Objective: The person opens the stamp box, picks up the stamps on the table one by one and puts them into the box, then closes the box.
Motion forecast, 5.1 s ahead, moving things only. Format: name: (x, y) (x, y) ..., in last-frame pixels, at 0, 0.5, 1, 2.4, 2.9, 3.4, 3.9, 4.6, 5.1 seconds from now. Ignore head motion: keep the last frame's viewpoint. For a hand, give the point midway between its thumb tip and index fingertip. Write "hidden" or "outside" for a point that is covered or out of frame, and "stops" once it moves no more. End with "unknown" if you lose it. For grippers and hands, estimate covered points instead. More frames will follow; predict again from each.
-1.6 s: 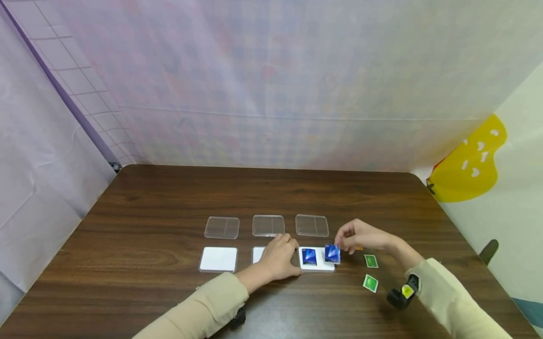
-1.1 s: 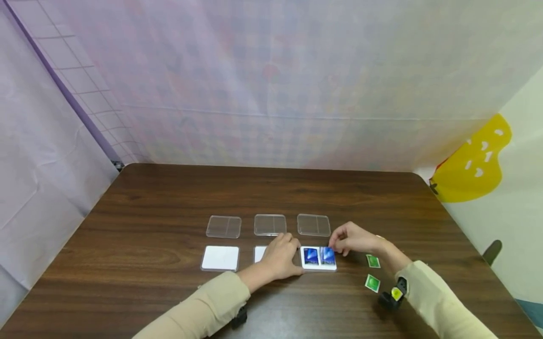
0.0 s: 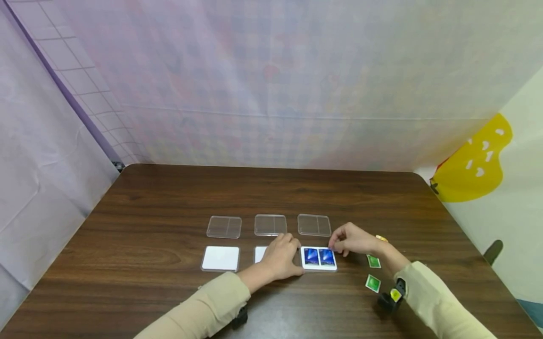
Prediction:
left hand: (308, 258) (309, 257) (299, 252) (265, 257) stops
right hand: (339, 247) (344, 246) (351, 249) (378, 257) (378, 259) (378, 259) (380, 261) (383, 254) (382, 249)

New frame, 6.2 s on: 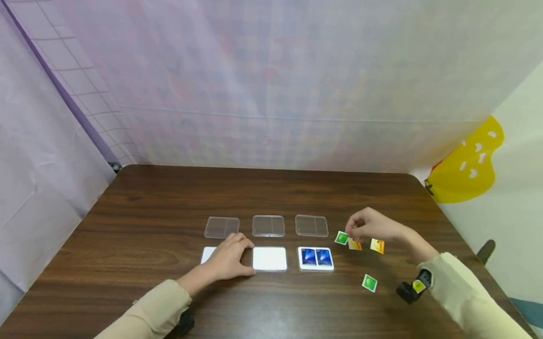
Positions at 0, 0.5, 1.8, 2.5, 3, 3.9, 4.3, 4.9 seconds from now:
green stamp: (342, 238) (314, 241) (265, 255) (262, 257) stops
right hand: (353, 233) (327, 235) (278, 249) (273, 249) (273, 248) (288, 246) (309, 249) (349, 261)

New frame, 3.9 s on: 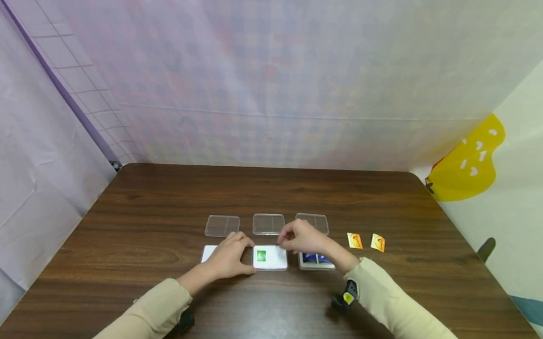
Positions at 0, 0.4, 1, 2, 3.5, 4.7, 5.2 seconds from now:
right hand: (288, 244) (309, 247) (349, 260) (375, 277) stops

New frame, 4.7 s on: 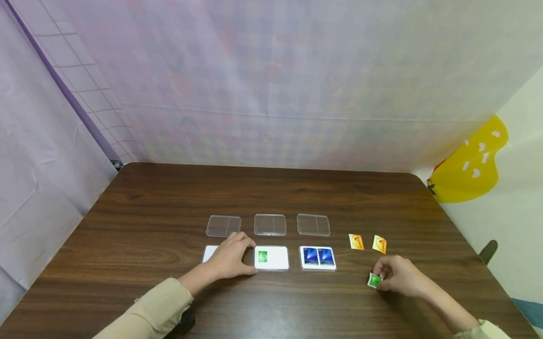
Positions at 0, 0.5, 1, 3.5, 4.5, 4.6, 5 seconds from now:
green stamp: (374, 281) (373, 278) (372, 277) (315, 246) (281, 257) stops
right hand: (381, 280) (379, 277) (379, 275) (328, 243) (295, 251) (292, 251) (289, 249)

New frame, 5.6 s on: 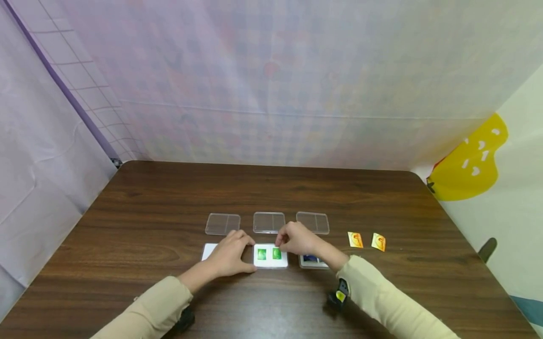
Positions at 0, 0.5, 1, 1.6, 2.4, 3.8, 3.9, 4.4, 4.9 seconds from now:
left hand: (264, 253) (264, 254) (264, 254) (239, 248) (218, 255) stops
right hand: (287, 245) (288, 245) (287, 243) (316, 242) (360, 234) stops

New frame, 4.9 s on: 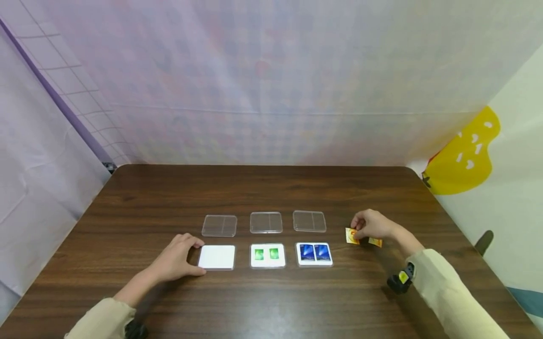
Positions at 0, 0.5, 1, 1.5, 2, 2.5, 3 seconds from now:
orange and yellow stamp: (352, 236) (354, 236) (356, 235) (353, 233) (332, 226) (309, 224) (283, 226)
right hand: (358, 231) (361, 230) (366, 226) (364, 224) (342, 218) (321, 215) (296, 217)

